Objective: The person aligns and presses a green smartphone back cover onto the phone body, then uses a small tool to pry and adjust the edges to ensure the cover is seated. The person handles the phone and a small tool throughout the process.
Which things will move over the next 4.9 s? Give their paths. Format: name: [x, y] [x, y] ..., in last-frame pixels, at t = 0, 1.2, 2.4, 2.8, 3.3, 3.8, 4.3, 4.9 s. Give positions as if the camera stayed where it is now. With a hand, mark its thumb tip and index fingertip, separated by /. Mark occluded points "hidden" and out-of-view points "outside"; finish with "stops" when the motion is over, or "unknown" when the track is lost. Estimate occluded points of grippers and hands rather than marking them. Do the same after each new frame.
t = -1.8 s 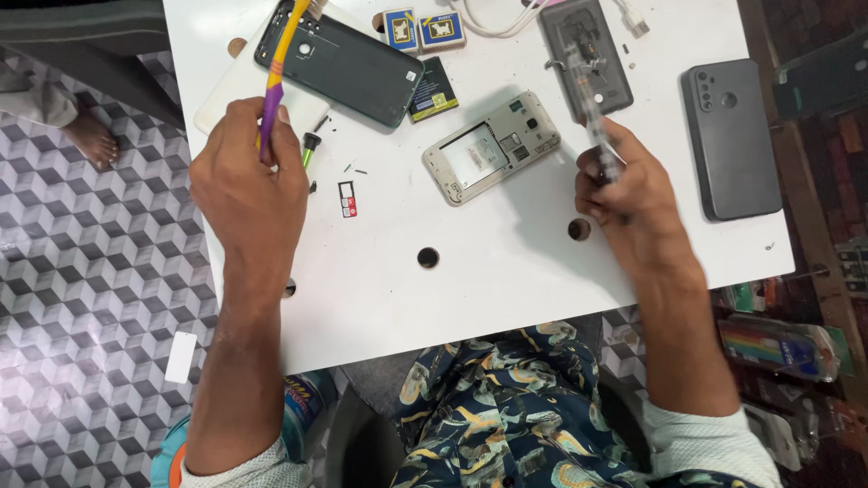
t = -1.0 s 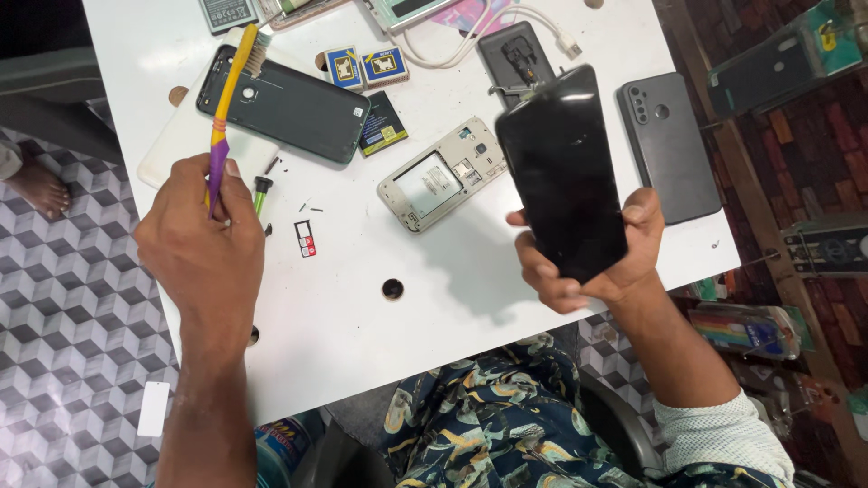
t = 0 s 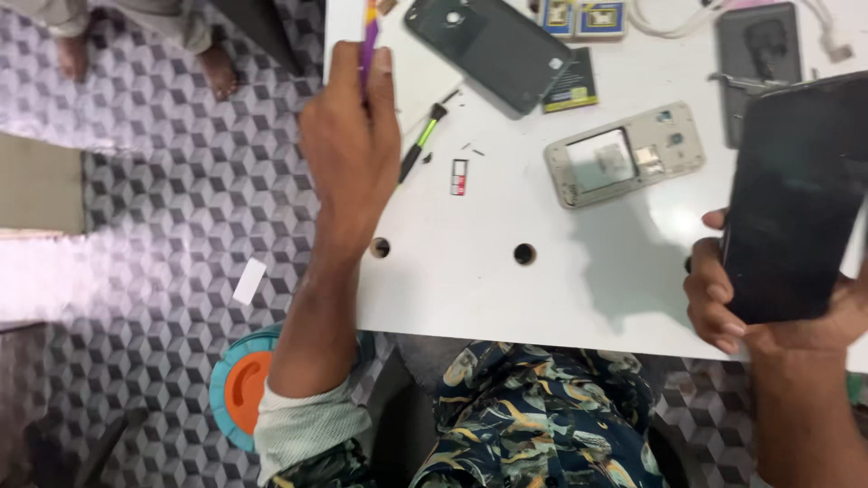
black smartphone body: [797, 201] [765, 197] [768, 230] [753, 215] [746, 197] [740, 205] stops
yellow and purple toothbrush: [370, 34] [532, 167] [543, 188] stops
green and black screwdriver: [419, 144] [419, 144] [397, 135] [417, 148] [496, 145] stops
left hand: [384, 59]/[379, 78] [522, 200]/[532, 170] [377, 156]/[374, 140] [392, 166]/[386, 154] [470, 158]/[459, 144] [468, 152]/[466, 144] [469, 151]/[468, 148] [474, 158]/[469, 157]
right hand: outside/[703, 208] [752, 216]/[692, 203] [742, 232]/[691, 273] [722, 222]/[699, 281] [756, 225]/[692, 205] [746, 224]/[681, 206] [723, 227]/[667, 206] [757, 229]/[684, 209]

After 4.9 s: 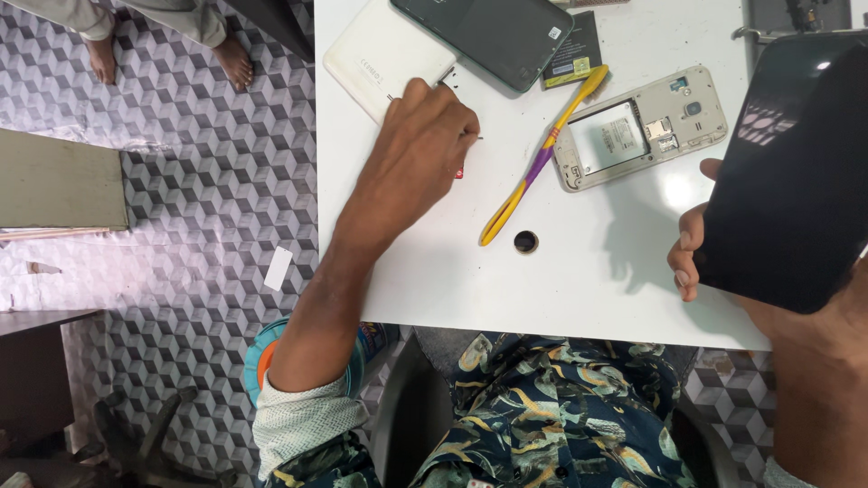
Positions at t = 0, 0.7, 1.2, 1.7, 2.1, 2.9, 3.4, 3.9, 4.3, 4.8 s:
black smartphone body: [787, 174] [848, 180] [844, 173] outside outside outside [671, 206] [639, 181] [624, 170] [620, 183]
green smartphone back cover: [484, 27] [475, 20] outside outside outside outside outside stops
left hand: [473, 139]/[468, 138] [484, 96]/[511, 72] outside [382, 11]/outside [447, 57]/[446, 70] [420, 67]/[449, 48] [488, 111]/[498, 52] [589, 183]/[587, 78] [576, 188]/[560, 80] [562, 189]/[557, 103]
right hand: [804, 205]/[719, 184] outside/[747, 153] outside/[758, 154] outside/[844, 127] outside outside/[844, 177] [756, 167]/[603, 232] [692, 145]/[610, 248] [677, 145]/[603, 225] [687, 166]/[600, 233]

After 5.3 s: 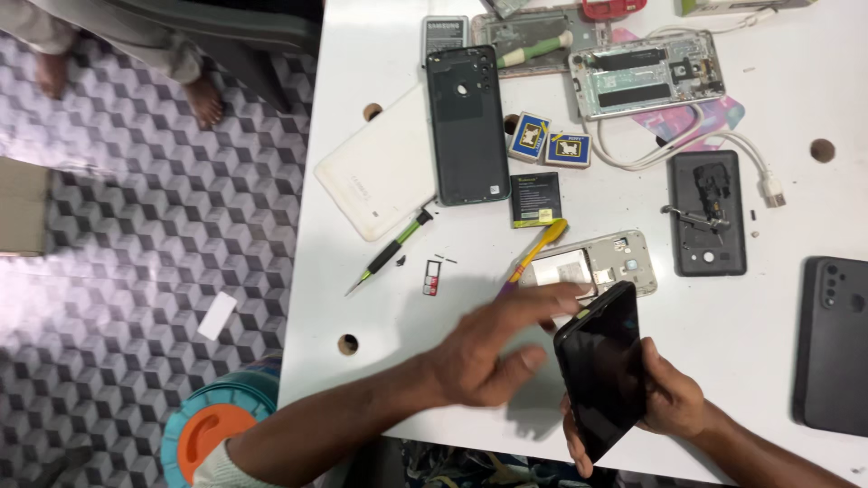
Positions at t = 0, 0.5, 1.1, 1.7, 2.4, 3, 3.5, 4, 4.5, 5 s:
black smartphone body: [601, 369] [605, 395] [583, 401] [556, 400] [555, 402] [633, 372] [736, 298] [759, 282] [691, 298] [652, 297]
green smartphone back cover: [467, 125] [484, 133] [496, 137] [564, 199] [584, 210] [583, 206] [596, 209] [618, 259] stops
left hand: [542, 347]/[557, 301] [459, 155]/[439, 152] [470, 173]/[464, 135] [512, 218]/[508, 163] [522, 227]/[518, 189] [523, 223]/[519, 186] [540, 230]/[540, 195] [564, 264]/[566, 232] stops
right hand: [652, 337]/[569, 390] [651, 363]/[563, 412] [631, 365]/[564, 393] [610, 366]/[570, 384] [610, 372]/[570, 386] [714, 371]/[578, 376] [794, 325]/[650, 281] [760, 321]/[672, 277] [732, 307]/[677, 274] [636, 306]/[681, 269]

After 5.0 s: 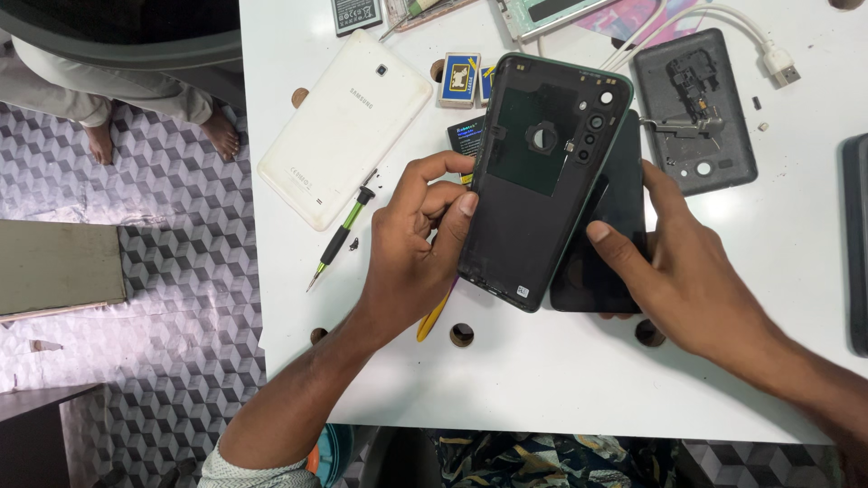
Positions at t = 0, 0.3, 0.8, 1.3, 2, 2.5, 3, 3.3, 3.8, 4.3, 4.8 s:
black smartphone body: [604, 217] [603, 218] [595, 231] [599, 238] [564, 197] stops
green smartphone back cover: [542, 180] [543, 180] [545, 179] [545, 179] [556, 191] [592, 274] [570, 322] [571, 329] [575, 332] [575, 336] [577, 342]
left hand: [473, 201]/[470, 165] [474, 203]/[471, 165] [474, 203]/[471, 165] [474, 203]/[471, 164] [483, 209]/[482, 176] [527, 259]/[549, 232] [536, 272]/[561, 266] [531, 280]/[553, 277] [528, 283]/[547, 267] [533, 287]/[563, 272] [531, 289]/[563, 280]
right hand: [593, 231]/[653, 178] [587, 242]/[648, 171] [588, 259]/[656, 177] [593, 260]/[651, 200] [603, 231]/[648, 166] [713, 227]/[651, 174] [678, 270]/[615, 262] [667, 270]/[612, 271] [664, 270]/[609, 276] [658, 270]/[603, 279] [659, 273]/[608, 285]

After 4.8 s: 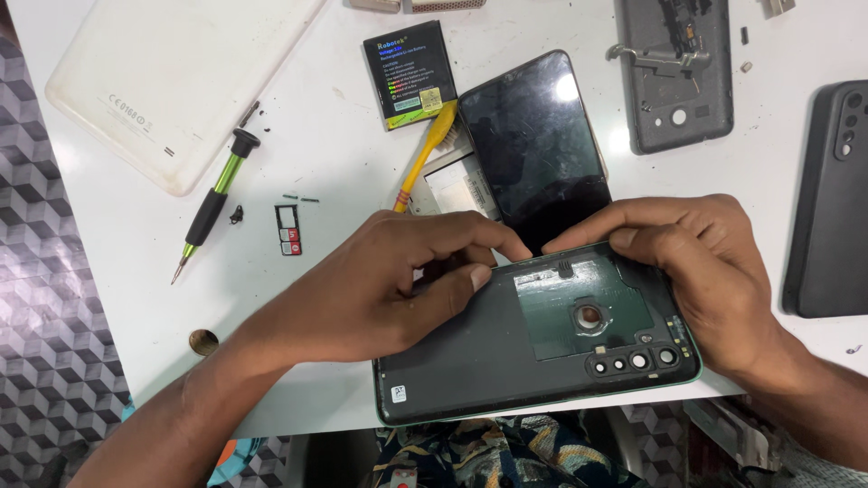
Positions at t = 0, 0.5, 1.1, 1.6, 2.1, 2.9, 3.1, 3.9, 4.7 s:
left hand: [480, 278]/[522, 262] [482, 276]/[520, 262] [481, 277]/[512, 262] [478, 279]/[506, 260] [470, 282]/[514, 265] [477, 281]/[518, 273] [469, 286]/[526, 271] [464, 280]/[509, 232] [463, 277]/[507, 233]

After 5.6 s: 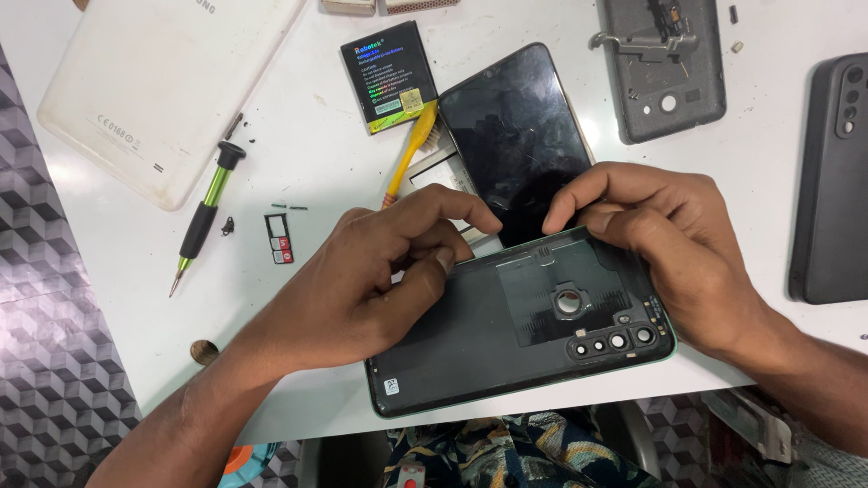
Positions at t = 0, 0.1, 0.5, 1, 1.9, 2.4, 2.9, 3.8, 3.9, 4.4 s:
left hand: [424, 275]/[487, 229] [424, 276]/[487, 229] [422, 273]/[484, 227] [422, 274]/[483, 229] [419, 274]/[485, 225] [421, 269]/[485, 219] [424, 266]/[485, 214] [433, 269]/[487, 239] [441, 270]/[492, 249] [444, 274]/[496, 249]

